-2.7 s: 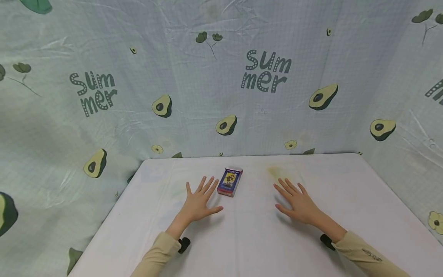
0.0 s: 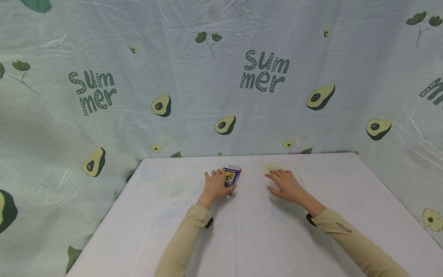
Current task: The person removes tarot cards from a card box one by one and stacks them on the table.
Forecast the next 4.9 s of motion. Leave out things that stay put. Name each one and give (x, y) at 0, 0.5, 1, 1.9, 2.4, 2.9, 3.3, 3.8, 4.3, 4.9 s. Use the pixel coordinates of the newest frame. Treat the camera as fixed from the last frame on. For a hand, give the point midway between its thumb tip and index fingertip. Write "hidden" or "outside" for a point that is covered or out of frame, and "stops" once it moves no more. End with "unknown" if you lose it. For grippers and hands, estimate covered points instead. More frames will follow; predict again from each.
purple tarot card box: (230, 179) (230, 179) (232, 179) (231, 182) (232, 185) (230, 186) (229, 188) (227, 190) stops
left hand: (227, 177) (230, 178) (232, 178) (226, 185) (230, 186) (229, 187) (227, 189) (225, 190) (226, 193) (227, 194)

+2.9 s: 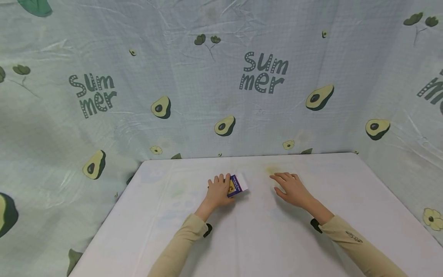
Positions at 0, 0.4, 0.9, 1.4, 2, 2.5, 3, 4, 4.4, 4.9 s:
purple tarot card box: (230, 187) (230, 189) (227, 191) (227, 194) (228, 195) (232, 196) (234, 197) (237, 199) stops
left hand: (229, 188) (227, 190) (225, 192) (226, 194) (228, 195) (230, 197) (233, 198) (236, 200) stops
right hand: (269, 182) (270, 183) (270, 185) (267, 187) (263, 187) (258, 188) (255, 190) (252, 194) stops

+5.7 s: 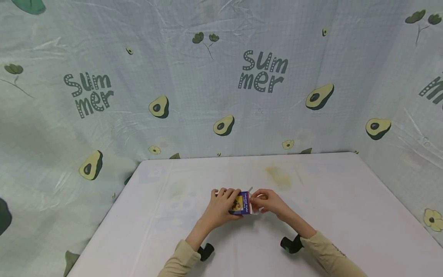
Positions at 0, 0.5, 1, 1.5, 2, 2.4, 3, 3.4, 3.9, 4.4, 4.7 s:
purple tarot card box: (238, 203) (239, 203) (238, 204) (238, 204) (237, 204) (235, 204) (234, 203) (233, 202) (228, 199) (227, 194) (226, 195)
purple and yellow tarot card: hidden hidden hidden (252, 205) (252, 204) (252, 204) (252, 203) (254, 201) (257, 197) (262, 190) (266, 186)
left hand: (239, 203) (239, 204) (239, 205) (239, 205) (238, 205) (236, 205) (234, 204) (233, 203) (228, 201) (227, 196) unknown
right hand: (247, 199) (248, 201) (247, 202) (247, 202) (250, 200) (253, 197) (257, 196) (260, 193) (267, 190) (274, 185) (280, 182)

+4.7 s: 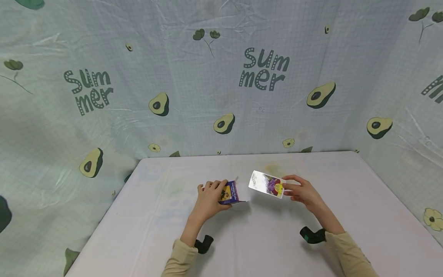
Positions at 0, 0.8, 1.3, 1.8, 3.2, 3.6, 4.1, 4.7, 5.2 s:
purple and yellow tarot card: (267, 185) (275, 177) (274, 175) (272, 174) (266, 175) stops

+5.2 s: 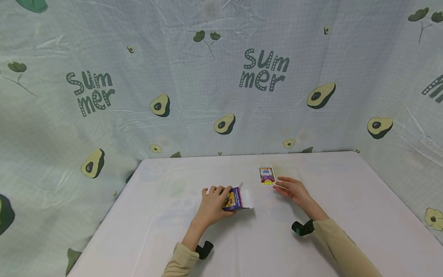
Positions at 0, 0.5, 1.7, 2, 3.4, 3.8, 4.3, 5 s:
left hand: (231, 200) (232, 200) (235, 201) (236, 201) (239, 203) stops
right hand: (277, 180) (274, 180) (257, 188) (254, 189) (250, 196) stops

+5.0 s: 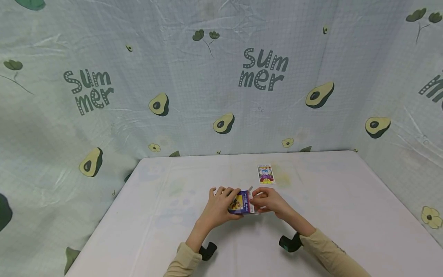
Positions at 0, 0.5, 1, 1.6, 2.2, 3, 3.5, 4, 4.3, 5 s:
tarot card with red figure: (252, 203) (252, 203) (253, 203) (254, 202) (255, 202) (260, 202) (264, 200) (265, 196) (267, 191) (272, 184)
right hand: (248, 199) (250, 197) (251, 195) (256, 194) (260, 192) (268, 191) (272, 190) (276, 187) (279, 185) (285, 180)

